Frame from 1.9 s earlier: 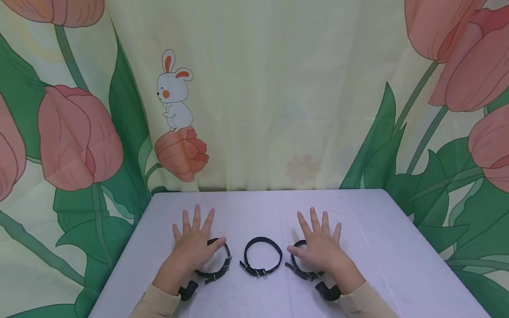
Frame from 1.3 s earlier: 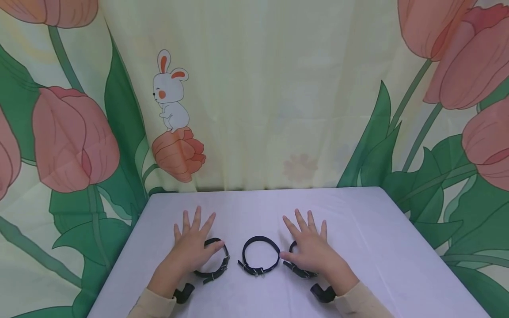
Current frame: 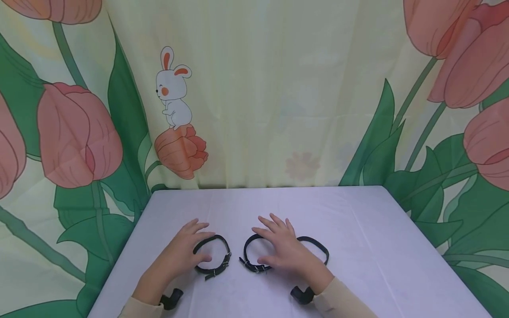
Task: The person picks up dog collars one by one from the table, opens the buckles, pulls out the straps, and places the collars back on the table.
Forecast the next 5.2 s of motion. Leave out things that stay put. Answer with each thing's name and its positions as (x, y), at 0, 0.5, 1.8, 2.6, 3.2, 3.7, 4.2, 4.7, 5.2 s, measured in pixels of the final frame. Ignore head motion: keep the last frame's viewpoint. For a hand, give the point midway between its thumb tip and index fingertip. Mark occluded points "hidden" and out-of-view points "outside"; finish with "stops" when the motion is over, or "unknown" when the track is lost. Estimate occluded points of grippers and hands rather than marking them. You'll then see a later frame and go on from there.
black dog collar: (212, 255) (212, 255) (211, 254) (211, 255) (212, 253) (214, 247) (214, 239) (217, 234) (220, 233)
left hand: (215, 246) (211, 255) (205, 270) (205, 273) (206, 268) (205, 260) (208, 252) (211, 243) (213, 240)
right hand: (257, 246) (246, 253) (227, 266) (226, 268) (227, 263) (228, 257) (226, 252) (227, 244) (229, 238)

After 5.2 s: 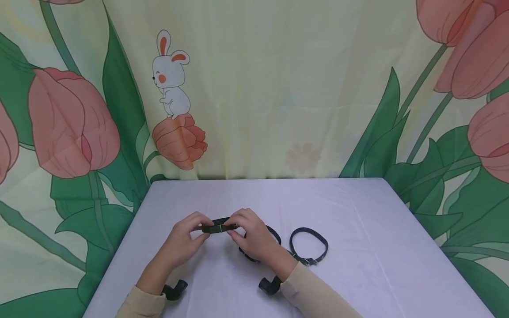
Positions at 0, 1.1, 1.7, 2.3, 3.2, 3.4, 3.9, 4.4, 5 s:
black dog collar: (220, 225) (231, 220) stops
left hand: (213, 232) (227, 220) (236, 218) stops
right hand: (229, 230) (239, 217) (241, 217) (243, 215) (244, 215) (242, 216) (243, 216) (244, 215) (245, 212)

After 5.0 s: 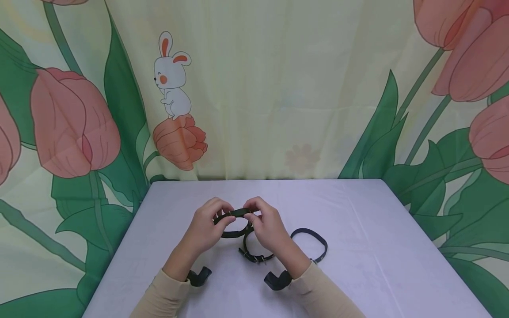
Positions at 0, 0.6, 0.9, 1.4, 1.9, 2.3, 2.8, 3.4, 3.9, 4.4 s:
black dog collar: (234, 223) (234, 222) (235, 221) (237, 222) (238, 223) (241, 221) (242, 221) (244, 221) (247, 220) (249, 220)
left hand: (236, 216) (235, 215) (236, 216) (240, 215) (244, 217) (244, 216) (245, 217) (246, 218) (249, 216) (251, 217)
right hand: (246, 213) (247, 211) (247, 210) (248, 211) (248, 211) (253, 209) (256, 208) stops

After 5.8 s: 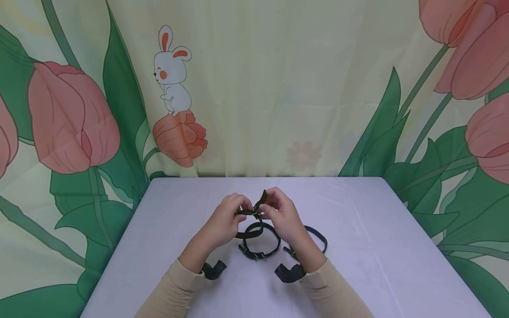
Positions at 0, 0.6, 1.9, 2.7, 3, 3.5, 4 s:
left hand: (250, 215) (253, 217) (251, 212) (250, 210) (248, 208) stops

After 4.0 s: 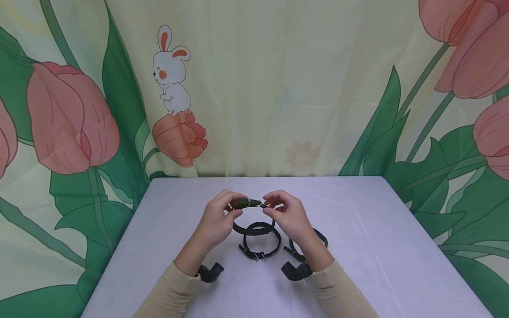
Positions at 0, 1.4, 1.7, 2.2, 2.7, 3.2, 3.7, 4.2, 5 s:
black dog collar: (253, 217) (255, 219) (255, 219) (255, 221) (256, 224) (258, 222) (260, 218) (262, 215) (263, 206)
left hand: (247, 206) (246, 207) (246, 206) (241, 205) (235, 201) (234, 200) (227, 197) (223, 196) (220, 192)
right hand: (266, 205) (268, 207) (270, 207) (276, 203) (284, 200) (292, 199) (299, 195) (307, 191) (314, 187)

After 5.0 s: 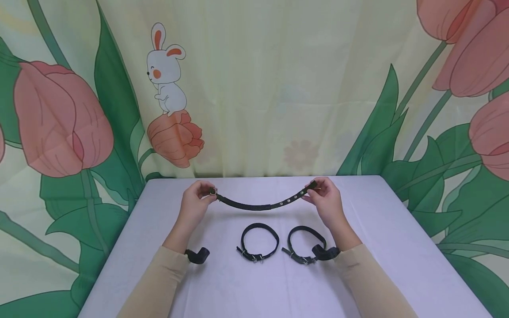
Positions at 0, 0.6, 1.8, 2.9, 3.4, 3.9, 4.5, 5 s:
left hand: (217, 193) (218, 190) (214, 187) (205, 188) (202, 189) (197, 188) (199, 185) (207, 183)
right hand: (312, 187) (312, 184) (312, 183) (317, 187) (321, 187) (328, 184) (327, 183) (319, 183)

